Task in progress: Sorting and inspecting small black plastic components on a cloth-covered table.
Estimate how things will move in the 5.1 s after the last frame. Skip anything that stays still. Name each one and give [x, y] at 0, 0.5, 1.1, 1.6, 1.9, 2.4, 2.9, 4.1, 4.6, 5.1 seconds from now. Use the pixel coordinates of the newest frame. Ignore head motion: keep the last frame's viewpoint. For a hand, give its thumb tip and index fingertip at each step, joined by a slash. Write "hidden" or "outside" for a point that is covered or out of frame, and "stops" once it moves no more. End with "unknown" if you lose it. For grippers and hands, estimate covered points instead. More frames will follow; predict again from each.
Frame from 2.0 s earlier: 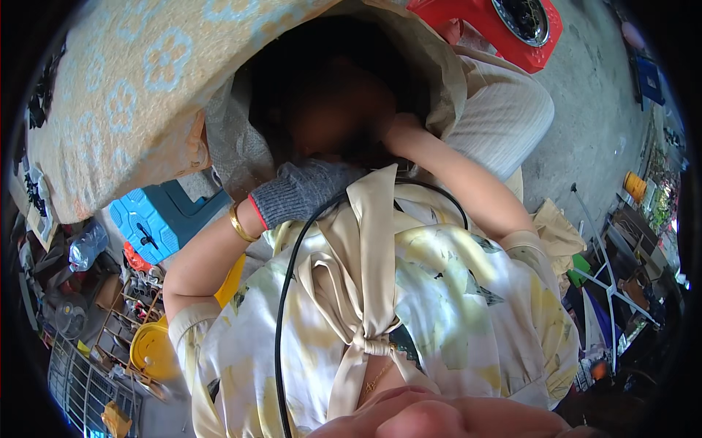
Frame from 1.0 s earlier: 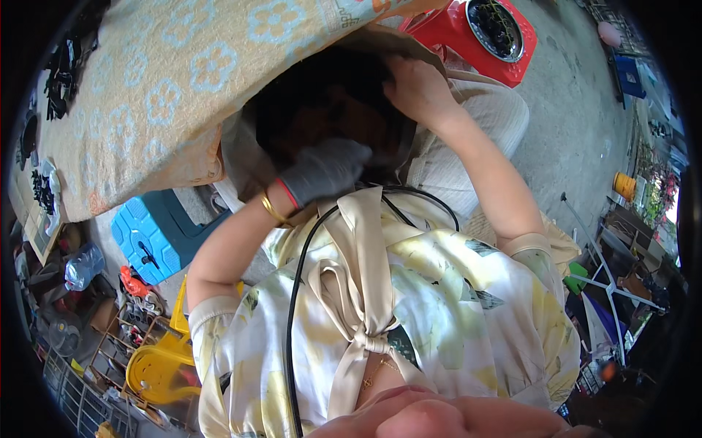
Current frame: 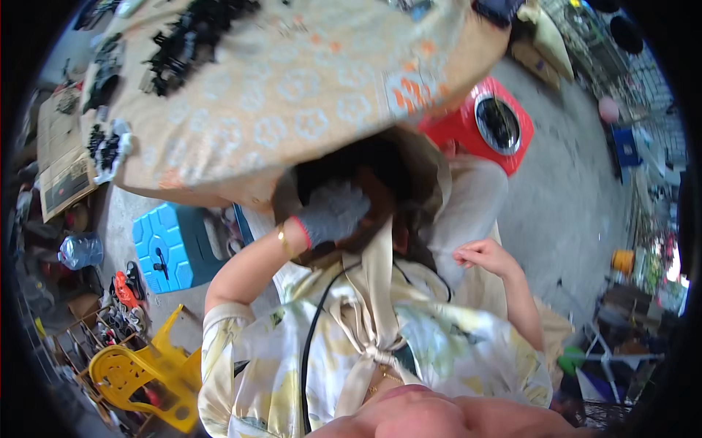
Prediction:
pile of black plastic components: [195, 38] [195, 38] [226, 31] [227, 44] [278, 53] [278, 45] [281, 30] outside stops
small metal trimming tool: hidden [415, 6] [415, 6] [415, 6] [415, 6] outside outside outside outside outside
left hand: [360, 221]/[369, 207] [167, 66]/[143, 48] [189, 10]/outside outside outside outside [314, 91]/[340, 50] outside [297, 3]/outside [287, 6]/outside
right hand: [461, 252]/[457, 254] [307, 23]/outside outside outside/[242, 7] outside [386, 4]/outside outside outside outside outside

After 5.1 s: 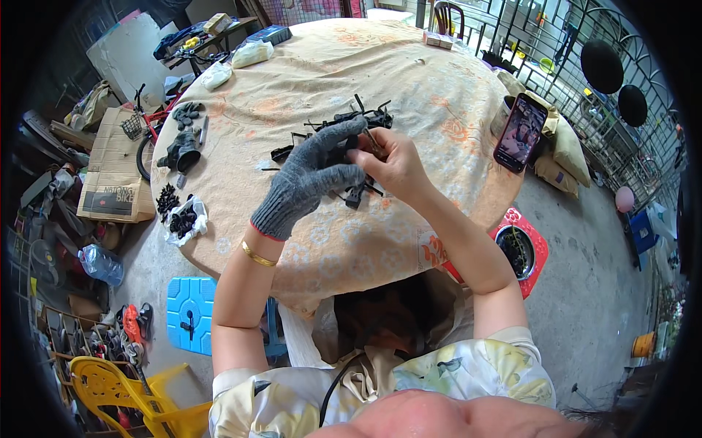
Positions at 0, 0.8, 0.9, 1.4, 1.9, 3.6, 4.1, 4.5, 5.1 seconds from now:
small metal trimming tool: [373, 141] [356, 149] [354, 149] [355, 153] [366, 142] [354, 156] [366, 195] [373, 144] [357, 145]
small black plastic casing: [342, 153] [338, 153] [336, 153] [335, 156] [345, 138] [337, 155] [356, 186] [376, 257] [376, 257]
left hand: [358, 174]/[360, 127] [354, 163]/[347, 136] [353, 162]/[346, 136] [352, 162]/[346, 141] [336, 140]/[333, 114] [354, 165]/[350, 146] [355, 202]/[360, 164] [363, 196]/[362, 131] [355, 158]/[345, 127]
right hand: [354, 151]/[353, 152] [355, 154]/[351, 156] [355, 154]/[350, 156] [360, 157]/[353, 156] [360, 149]/[358, 149] [354, 154]/[349, 162] [376, 197]/[361, 188] [364, 164]/[361, 149] [364, 145]/[358, 147]

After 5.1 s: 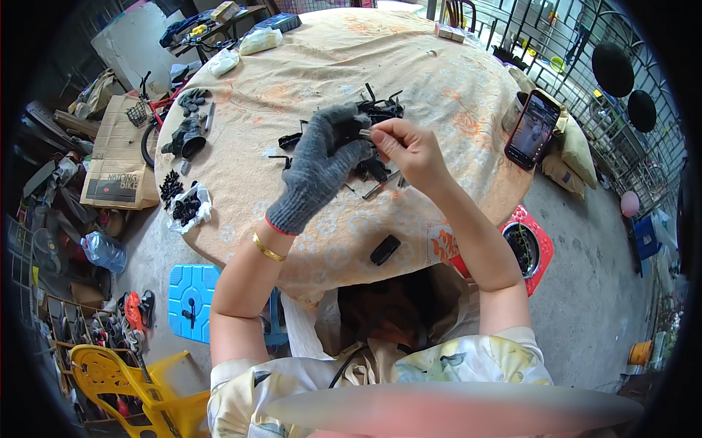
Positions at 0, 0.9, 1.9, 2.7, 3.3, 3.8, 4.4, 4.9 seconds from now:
small metal trimming tool: [369, 134] [368, 141] [379, 134] [366, 145] [382, 153] [372, 134] [366, 146] [384, 137]
small black plastic casing: [348, 130] [351, 142] [363, 147] [350, 146] [371, 234] stops
small black plastic casing: hidden hidden hidden hidden hidden [350, 133] [356, 150] [358, 140]
left hand: [366, 147]/[356, 115] [364, 152]/[363, 126] [374, 156]/[378, 123] [365, 154]/[360, 138] [369, 187]/[368, 127] [367, 151]/[359, 115] [362, 155]/[362, 137] [333, 123]/[346, 102]
right hand: [375, 134]/[369, 135] [370, 145]/[366, 149] [368, 143]/[375, 138] [369, 144]/[364, 151] [384, 161]/[389, 159] [379, 135]/[375, 140] [367, 145]/[367, 161] [374, 147]/[378, 136]

